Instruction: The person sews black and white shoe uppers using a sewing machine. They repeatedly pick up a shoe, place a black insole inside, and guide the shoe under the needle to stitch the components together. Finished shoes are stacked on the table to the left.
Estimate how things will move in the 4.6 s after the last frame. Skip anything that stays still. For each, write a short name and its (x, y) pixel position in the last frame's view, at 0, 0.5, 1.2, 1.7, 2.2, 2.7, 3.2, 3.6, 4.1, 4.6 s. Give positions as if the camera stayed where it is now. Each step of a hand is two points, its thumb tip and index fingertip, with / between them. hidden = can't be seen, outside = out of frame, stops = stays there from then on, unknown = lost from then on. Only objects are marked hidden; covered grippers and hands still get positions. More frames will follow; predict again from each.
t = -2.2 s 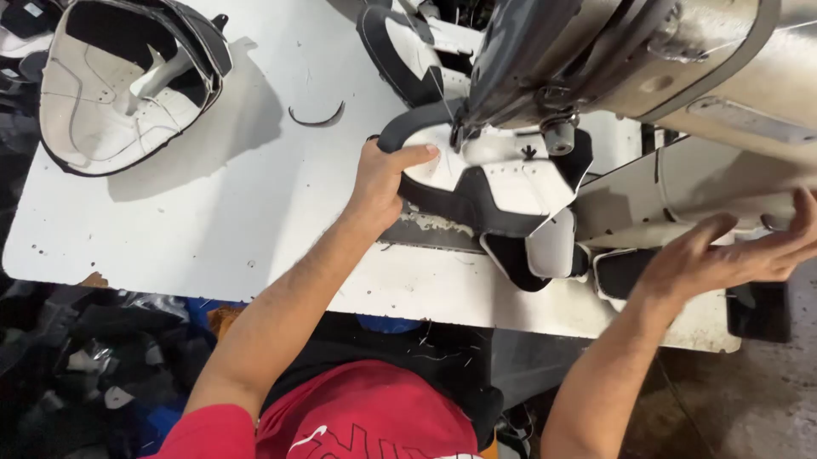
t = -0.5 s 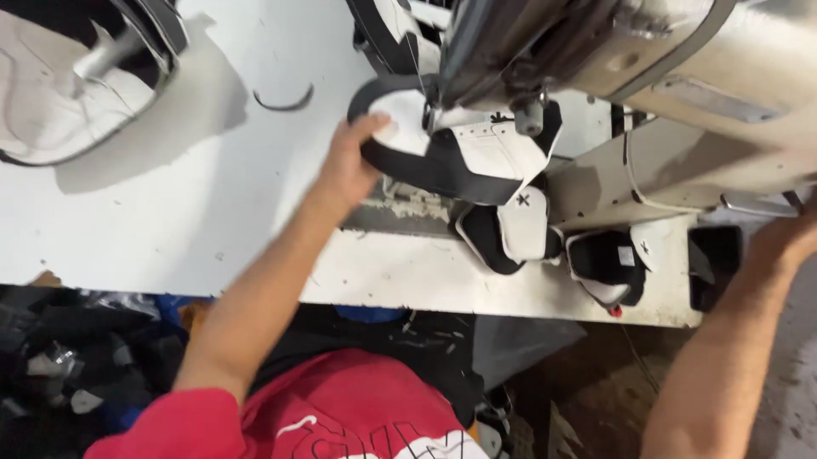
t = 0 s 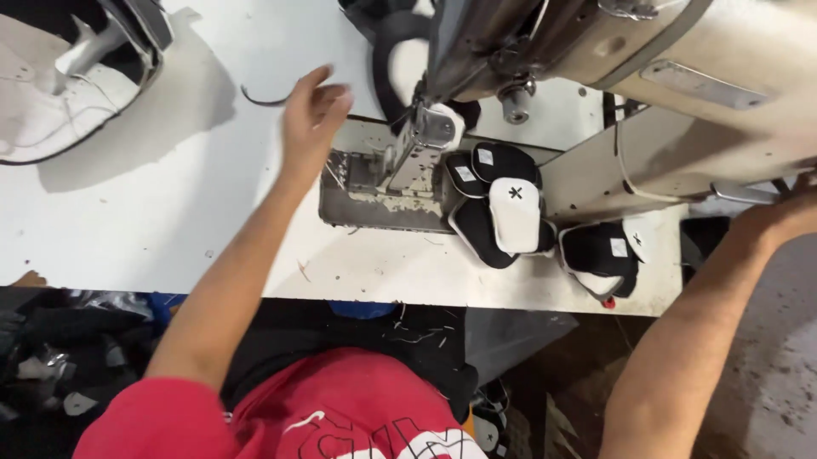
black and white shoe upper: (64, 83) (147, 38) (328, 187) (316, 202) (315, 195) (318, 191) (308, 211) (314, 230) (389, 247) (398, 242)
black and white padded shoe tongue: (514, 214) (514, 214) (541, 199) (320, 207) (325, 190) (319, 189) (318, 199) (368, 225) (417, 259) (421, 260)
left hand: (345, 98)/(327, 68) (162, 125)/(132, 93) (352, 282)/(351, 235) (335, 282)/(350, 255) (333, 279)/(350, 246) (344, 289)/(340, 232) (331, 274)/(335, 235) (300, 253)/(308, 225) (349, 264)/(355, 242) (356, 265)/(365, 241)

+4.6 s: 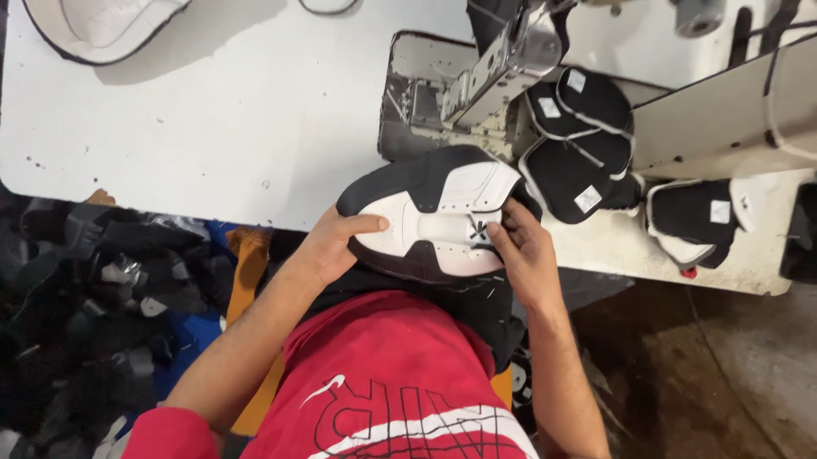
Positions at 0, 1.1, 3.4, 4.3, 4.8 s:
black and white shoe upper: (434, 214) (518, 75) (540, 78) outside outside
black and white shoe upper: (105, 26) (105, 26) (105, 26) (82, 42) (386, 112)
black and white padded shoe tongue: (460, 229) (546, 54) (574, 39) hidden hidden
black and white padded shoe tongue: (595, 99) (595, 99) (595, 99) (595, 99) (611, 94)
left hand: (383, 224)/(393, 197) (459, 49)/(468, 25) (442, 7)/(468, 5) (216, 101)/(164, 50) (402, 215)/(391, 153)
right hand: (490, 227)/(493, 200) (572, 35)/(575, 4) outside unknown

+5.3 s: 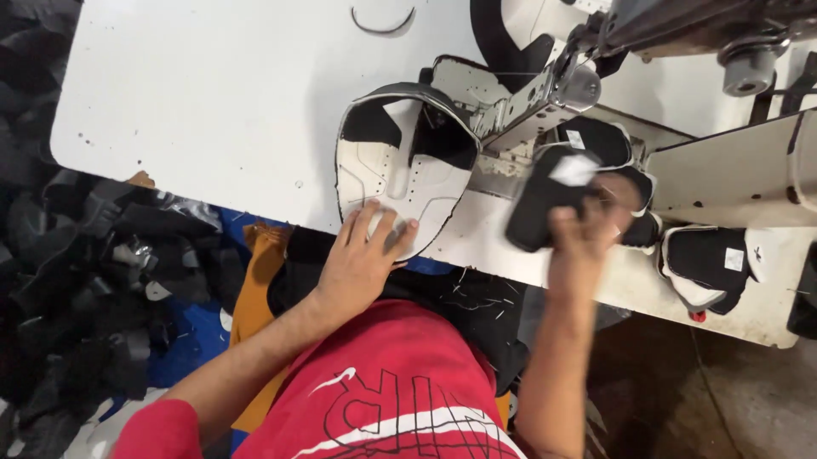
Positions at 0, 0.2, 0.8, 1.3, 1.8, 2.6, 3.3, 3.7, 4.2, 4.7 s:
black and white shoe upper: (405, 168) (404, 173) (397, 169) (403, 176) (457, 206) (500, 210) (634, 66) (628, 88) (625, 96) (632, 95)
black and white padded shoe tongue: (551, 198) (409, 172) (399, 159) (398, 164) (483, 213) (510, 237) (623, 82) (599, 86) (612, 86) (614, 86)
left hand: (390, 257)/(412, 221) (393, 260)/(413, 224) (394, 261)/(402, 206) (405, 253)/(398, 202) (378, 221)/(386, 193) (424, 218)/(437, 192) (522, 72)/(529, 45) (520, 75)/(531, 51) (509, 77)/(517, 63) (510, 77)/(518, 59)
right hand: (546, 209)/(591, 183) (423, 194)/(438, 152) (401, 181)/(414, 141) (441, 216)/(443, 204) (508, 214)/(504, 181) (546, 245)/(554, 219) (656, 101)/(696, 66) (593, 74)/(590, 60) (772, 151)/outside outside

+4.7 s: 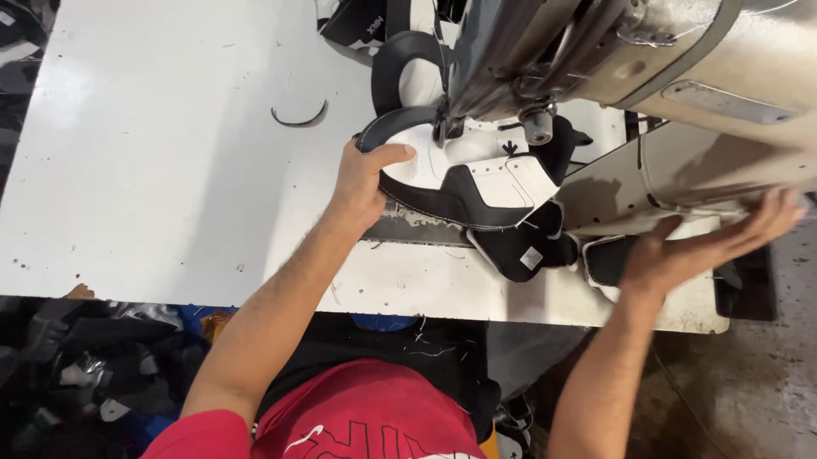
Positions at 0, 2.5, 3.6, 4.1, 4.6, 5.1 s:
long stack of nested shoe uppers: hidden hidden (202, 385) (178, 409) (186, 409) (161, 455)
left hand: (407, 149)/(413, 134) (139, 349)/(136, 341) (263, 394)/(210, 408) (261, 377)/(201, 403) (232, 397)/(196, 409) (210, 454)/outside

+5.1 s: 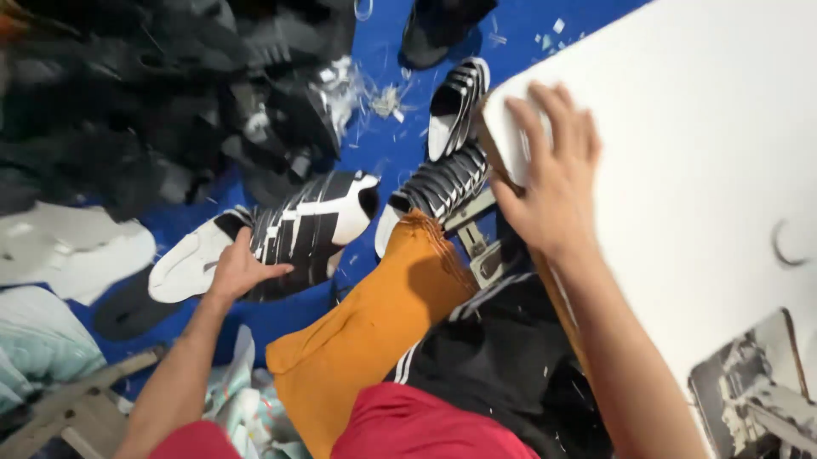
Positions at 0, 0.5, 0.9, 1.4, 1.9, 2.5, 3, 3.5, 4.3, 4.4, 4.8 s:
long stack of nested shoe uppers: (281, 240) (514, 209) (598, 143) (629, 35) (647, 73) stops
short stack of nested shoe uppers: (456, 105) (456, 105) (456, 105) (456, 105) (456, 105) (456, 105) (433, 115) (430, 133) (468, 264) (475, 251) (494, 121)
left hand: (290, 271)/(255, 241) (495, 259)/(454, 188) (596, 210)/(593, 148) (638, 83)/(628, 59) (569, 205)/(555, 152) (404, 220)/(394, 206) (463, 137)/(436, 112) (435, 145)/(426, 128) (510, 363)/(509, 293) (545, 338)/(547, 281) (590, 166)/(569, 122)
right hand: (491, 181)/(516, 106) (710, 251)/(730, 220) (794, 128)/(810, 91) (680, 108)/(719, 83) (566, 237)/(559, 230) (509, 202)/(483, 197) unknown

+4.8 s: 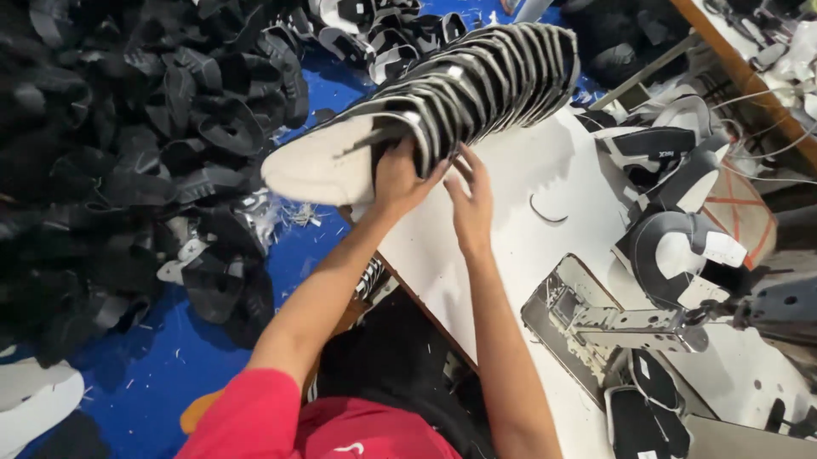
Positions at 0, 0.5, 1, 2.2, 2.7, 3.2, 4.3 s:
short stack of nested shoe uppers: (370, 147) (376, 136) (364, 192) stops
medium stack of nested shoe uppers: (368, 278) (368, 278) hidden (270, 244) (275, 257) (259, 274) (510, 227)
left hand: (445, 167)/(423, 139) (447, 149)/(416, 111) (379, 202)/(369, 176) (324, 263)/(299, 244) (324, 260)/(289, 248) (287, 286)/(272, 262) (566, 265)/(527, 217)
right hand: (449, 184)/(462, 152) (440, 272)/(430, 266) (438, 260)/(427, 256) unknown

